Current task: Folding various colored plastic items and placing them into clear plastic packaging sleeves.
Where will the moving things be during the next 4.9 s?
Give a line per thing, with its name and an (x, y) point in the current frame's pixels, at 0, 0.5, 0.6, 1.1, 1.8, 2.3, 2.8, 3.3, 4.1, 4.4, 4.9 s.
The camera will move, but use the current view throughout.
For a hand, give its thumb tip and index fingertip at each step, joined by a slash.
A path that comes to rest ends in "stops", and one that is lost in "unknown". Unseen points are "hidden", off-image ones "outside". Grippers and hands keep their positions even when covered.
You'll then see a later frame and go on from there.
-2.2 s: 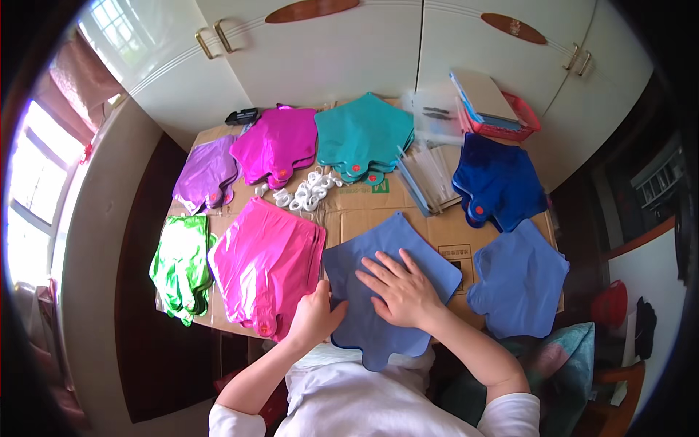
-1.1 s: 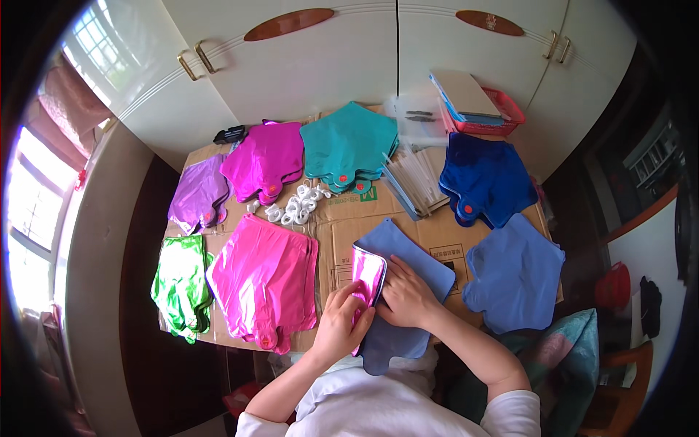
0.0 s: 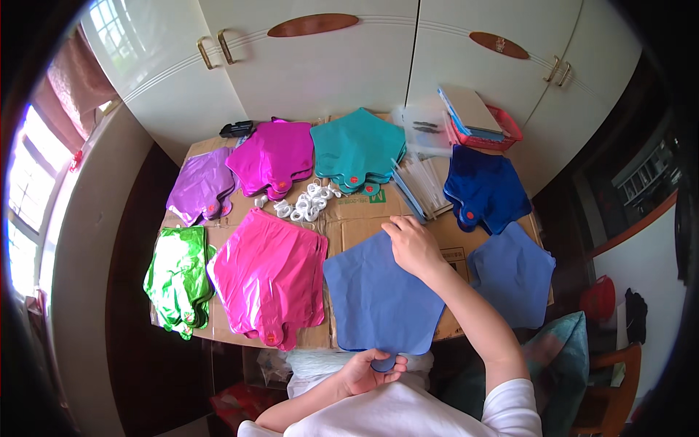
blue and pink foil star balloon stack: (384, 293) (385, 293) (386, 293) (386, 293) (385, 294) (385, 294) (387, 295) (395, 296) stops
left hand: (386, 354)/(400, 356) (389, 350)/(397, 352) (388, 350)/(396, 353) (388, 351)/(396, 354) (389, 348)/(396, 353) (389, 350)/(402, 354) (349, 311)/(336, 307) (353, 309)/(341, 314) (380, 319)/(372, 311) (367, 323)/(373, 276) (372, 330)/(378, 271)
right hand: (395, 238)/(387, 225) (391, 242)/(381, 223) (381, 255)/(372, 232) (376, 271)/(373, 244) (377, 275)/(374, 245) (373, 297)/(368, 269) (372, 296)/(366, 270) (372, 298)/(364, 270) (386, 269)/(395, 269) (389, 267)/(396, 268) (392, 265)/(398, 268)

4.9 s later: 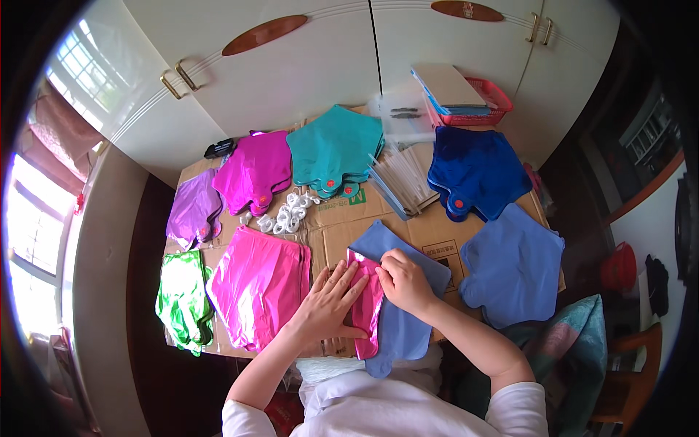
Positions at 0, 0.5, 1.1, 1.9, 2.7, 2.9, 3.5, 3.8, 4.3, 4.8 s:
blue and pink foil star balloon stack: (389, 299) (389, 299) (391, 298) (389, 297) (386, 289) (388, 287) (393, 286) (394, 288) (393, 288) (376, 282)
left hand: (366, 335)/(366, 275) (369, 335)/(369, 275) (363, 316)/(362, 266) (365, 346)/(365, 278) (369, 334)/(363, 265) (370, 331)/(373, 264) (371, 337)/(385, 274) (373, 338)/(386, 274) (376, 338)/(383, 272) (374, 336)/(373, 275)
right hand: (379, 267)/(386, 269) (380, 268)/(387, 269) (373, 313)/(374, 295) (374, 313)/(375, 296) (374, 302)/(374, 284) (377, 298)/(380, 279) (410, 256)/(415, 239) (422, 266)/(442, 234) (419, 290)/(443, 258) (379, 310)/(389, 280)

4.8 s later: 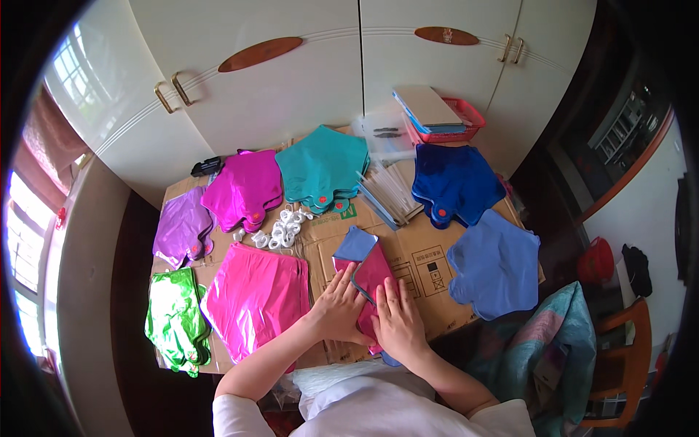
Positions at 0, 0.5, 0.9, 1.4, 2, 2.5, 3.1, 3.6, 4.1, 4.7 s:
left hand: (373, 341)/(366, 284) (351, 276)/(347, 272) (349, 281)/(345, 277) (348, 283)/(345, 278) (386, 311)/(394, 285) (375, 278)/(374, 247) (363, 257)/(368, 234) (371, 275)/(359, 229) unknown
right hand: (375, 316)/(382, 286) (377, 316)/(376, 295) (381, 319)/(374, 300) (379, 321)/(372, 301) (380, 321)/(375, 304) (379, 323)/(372, 302) (371, 302)/(362, 284) (378, 253)/(372, 249) (386, 278)/(378, 264) (407, 312)/(397, 293)

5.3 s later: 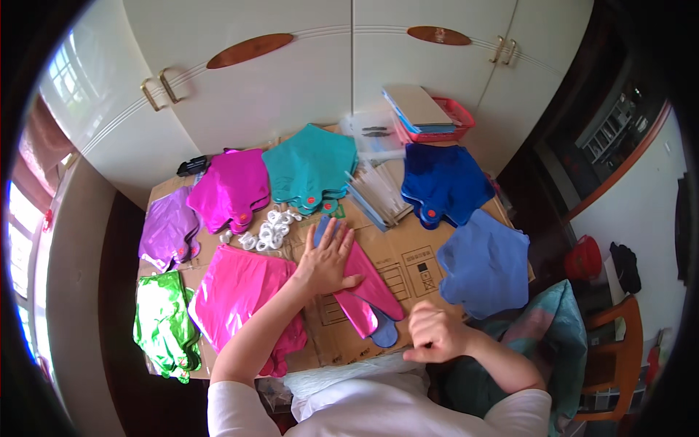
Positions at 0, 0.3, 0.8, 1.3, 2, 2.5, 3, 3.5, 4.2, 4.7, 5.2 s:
right hand: (404, 358)/(424, 347) outside/(491, 433) outside outside (356, 309)/(359, 284) (356, 307)/(359, 285) (357, 309)/(353, 287) (358, 308)/(352, 287) (355, 309)/(352, 291) (356, 309)/(360, 287) (355, 309)/(358, 290)

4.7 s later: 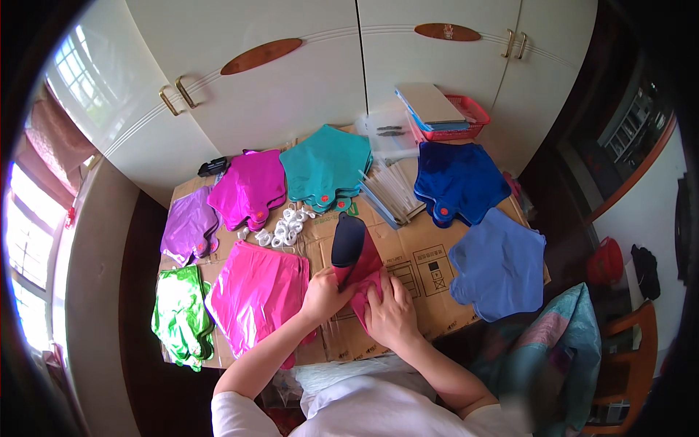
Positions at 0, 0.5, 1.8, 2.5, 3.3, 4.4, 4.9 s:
blue and pink foil star balloon stack: (362, 271) (364, 275) (382, 311) (381, 312) (380, 340) (380, 295) (380, 298)
left hand: (355, 287)/(344, 281) (350, 292)/(347, 283) (355, 318)/(365, 283) (360, 333)/(370, 289) (361, 362)/(364, 352) (350, 292)/(349, 290) (349, 296)/(347, 292)
right hand: (369, 306)/(373, 285) (368, 306)/(372, 287) (397, 292)/(381, 284) (402, 309)/(380, 297) (402, 351)/(384, 336) (385, 267)/(385, 266) (386, 266)/(382, 265)

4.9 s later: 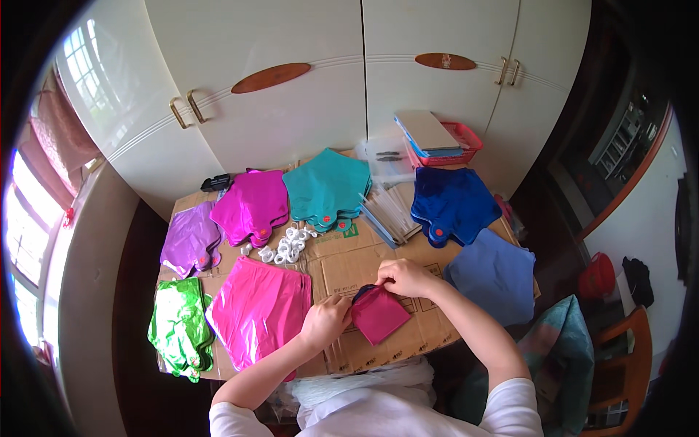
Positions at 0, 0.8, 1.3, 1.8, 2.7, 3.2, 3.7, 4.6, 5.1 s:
blue and pink foil star balloon stack: (379, 314) (377, 320) (374, 320) (373, 317) (388, 336) (358, 301) (361, 298) (367, 298) (360, 297)
cardboard backing card with blue flap: (427, 130) (427, 130) (427, 130) (427, 130) (368, 270) (361, 292) (361, 291) (369, 293) (359, 293)
left hand: (350, 311)/(348, 308) (347, 327)/(348, 324) (344, 328)/(351, 315) (339, 295)/(349, 282) (338, 310)/(343, 302) (338, 342)/(334, 324) (349, 350)/(347, 319) (343, 323)/(352, 316) (362, 335)/(369, 318)
right hand: (384, 284)/(381, 282) (383, 303)/(379, 293) (378, 323)/(382, 300) (371, 324)/(372, 299) (397, 345)/(394, 335) (352, 298)/(350, 286) (354, 296)/(369, 278) (370, 311)/(353, 277) (316, 269)/(318, 262)

